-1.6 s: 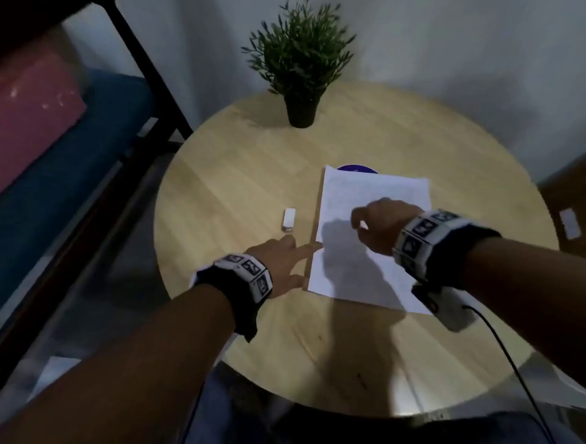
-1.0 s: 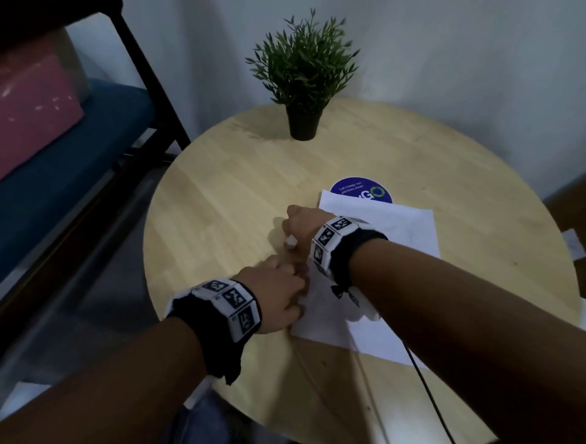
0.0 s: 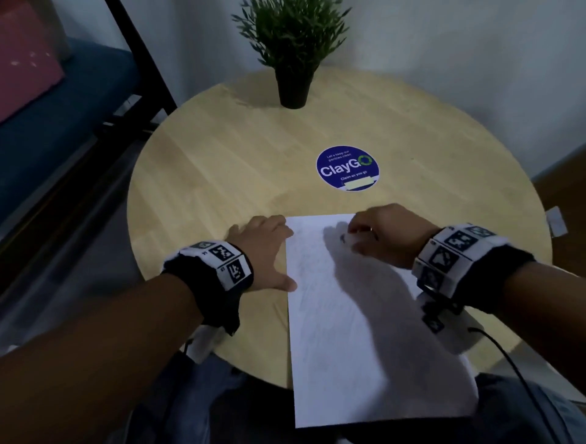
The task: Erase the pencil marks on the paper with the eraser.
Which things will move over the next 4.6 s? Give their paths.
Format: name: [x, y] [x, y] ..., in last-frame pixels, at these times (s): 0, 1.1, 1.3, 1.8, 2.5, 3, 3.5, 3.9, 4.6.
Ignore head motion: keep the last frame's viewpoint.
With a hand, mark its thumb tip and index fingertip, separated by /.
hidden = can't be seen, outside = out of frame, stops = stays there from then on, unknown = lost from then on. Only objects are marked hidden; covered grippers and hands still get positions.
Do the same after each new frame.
small white eraser: [353, 238] [309, 221] [303, 229] [309, 224] [311, 228] [309, 231] [305, 233] [311, 229] [322, 221]
right hand: [351, 242]/[348, 238] [307, 225]/[314, 226] [302, 226]/[312, 228] [306, 227]/[314, 226] [310, 226]/[312, 225] [307, 228]/[319, 230] [302, 231]/[311, 232] [321, 213]/[321, 211] [320, 216]/[319, 220]

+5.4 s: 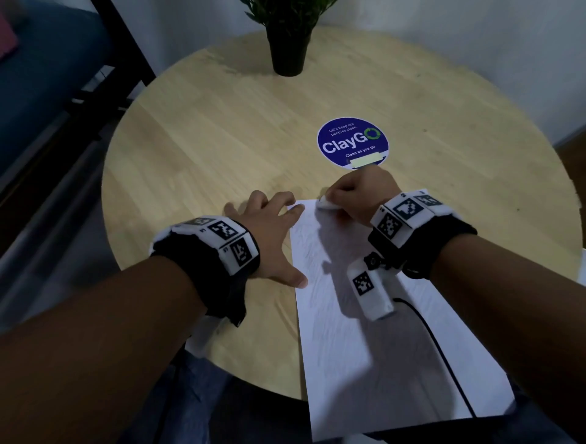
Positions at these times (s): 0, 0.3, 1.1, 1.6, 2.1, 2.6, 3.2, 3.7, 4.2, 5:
white sheet of paper with pencil marks: [382, 308] [382, 308] [384, 305] [388, 305] [388, 305] [388, 305] [388, 305] [388, 305] [388, 305] [397, 299]
small white eraser: [328, 203] [332, 198] [328, 200] [324, 202] [326, 203] [334, 201] [326, 212] [322, 215] [327, 206] [344, 190]
left hand: [307, 282]/[302, 203] [307, 283]/[302, 204] [313, 262]/[308, 201] [314, 264]/[308, 202] [314, 265]/[306, 202] [314, 264]/[305, 205] [315, 264]/[311, 205] [317, 263]/[311, 202] stops
right hand: [329, 194]/[324, 200] [339, 189]/[332, 194] [318, 203]/[322, 206] [313, 205]/[328, 217] [320, 201]/[343, 214] [330, 200]/[349, 217] [324, 211]/[345, 219] [321, 217]/[333, 222] [327, 205]/[344, 214] [342, 189]/[343, 197]

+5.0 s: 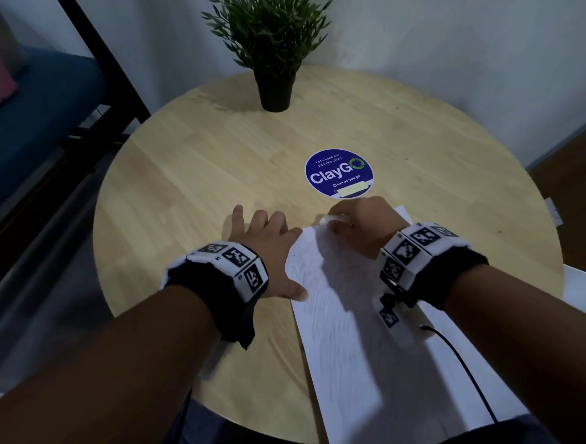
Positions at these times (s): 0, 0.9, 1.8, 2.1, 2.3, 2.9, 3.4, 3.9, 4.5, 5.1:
white sheet of paper with pencil marks: [389, 328] [406, 312] [415, 308] stops
small white eraser: [332, 220] [347, 244] [316, 268] [327, 255] [324, 268] [335, 247] [324, 251] [331, 259] [343, 239] [314, 263]
left hand: [312, 291]/[299, 227] [299, 290]/[317, 243] [299, 295]/[315, 240] stops
right hand: [330, 219]/[332, 226] [345, 244]/[343, 249] [308, 270]/[309, 271] [316, 257]/[317, 263] [317, 269]/[319, 272] [331, 243]/[342, 246] [315, 252]/[326, 258] [323, 257]/[329, 261] [339, 236]/[354, 251] [313, 254]/[327, 263]

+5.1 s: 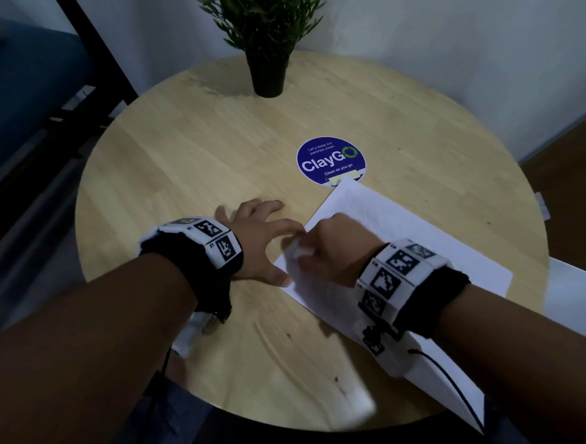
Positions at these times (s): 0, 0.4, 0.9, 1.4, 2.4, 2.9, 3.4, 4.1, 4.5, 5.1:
white sheet of paper with pencil marks: [401, 294] [401, 294] [401, 294] [401, 294] [401, 294] [396, 304] stops
small white eraser: [303, 251] [313, 236] [314, 237] [337, 227] [337, 221] [361, 221] [333, 221] [340, 219] [333, 236] [341, 214]
left hand: [289, 282]/[304, 227] [289, 282]/[302, 227] [289, 282]/[304, 225] [287, 284]/[307, 227] [287, 284]/[308, 225] [284, 282]/[324, 211] stops
right hand: [302, 242]/[317, 251] [304, 233]/[313, 243] [311, 231]/[315, 242] [337, 225]/[348, 235] [339, 221]/[355, 228] [352, 222]/[349, 226] [326, 224]/[325, 231] [332, 220]/[334, 228] [324, 232]/[329, 238] [336, 217]/[347, 224]

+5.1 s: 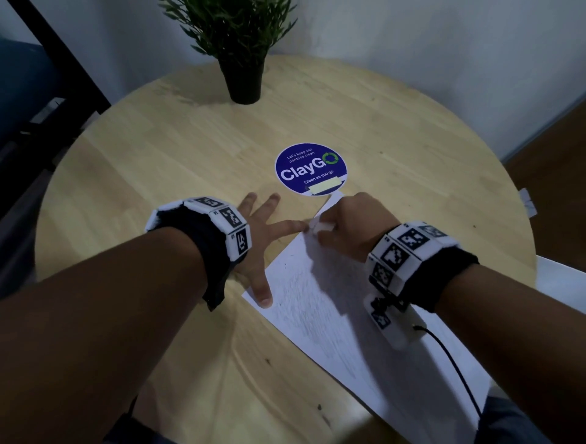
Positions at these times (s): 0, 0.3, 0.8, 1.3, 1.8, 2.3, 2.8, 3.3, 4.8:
white sheet of paper with pencil marks: [379, 318] [379, 318] [372, 318] [371, 328] stops
small white eraser: [321, 226] [320, 233] [360, 223] [353, 224] [349, 215] [354, 220] [345, 214] [345, 214] [335, 224]
left hand: [262, 305]/[302, 221] [262, 305]/[303, 221] [294, 269]/[305, 226] [286, 277]/[317, 222] [286, 277]/[316, 223] [286, 280]/[321, 213] [286, 282]/[327, 210] stops
right hand: [316, 229]/[328, 236] [319, 228]/[331, 238] [357, 223]/[356, 233] [348, 224]/[347, 225] [346, 216]/[350, 226] [350, 223]/[364, 235] [336, 212]/[358, 227] [335, 212]/[354, 225] [330, 221]/[347, 229]

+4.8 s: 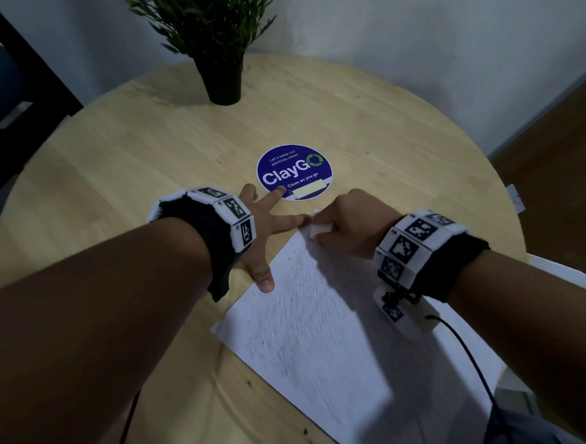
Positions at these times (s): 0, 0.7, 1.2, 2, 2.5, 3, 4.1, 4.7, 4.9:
small white eraser: [320, 230] [323, 227] [321, 227] [315, 234] [314, 238] [313, 239] [309, 248] [314, 239] [309, 251]
right hand: [314, 226]/[332, 235] [312, 225]/[336, 236] [312, 226]/[333, 235] [313, 235]/[333, 238] [308, 239]/[319, 243] [308, 245]/[316, 245] [301, 251]/[306, 248] [305, 240]/[311, 241] [303, 251]/[311, 253]

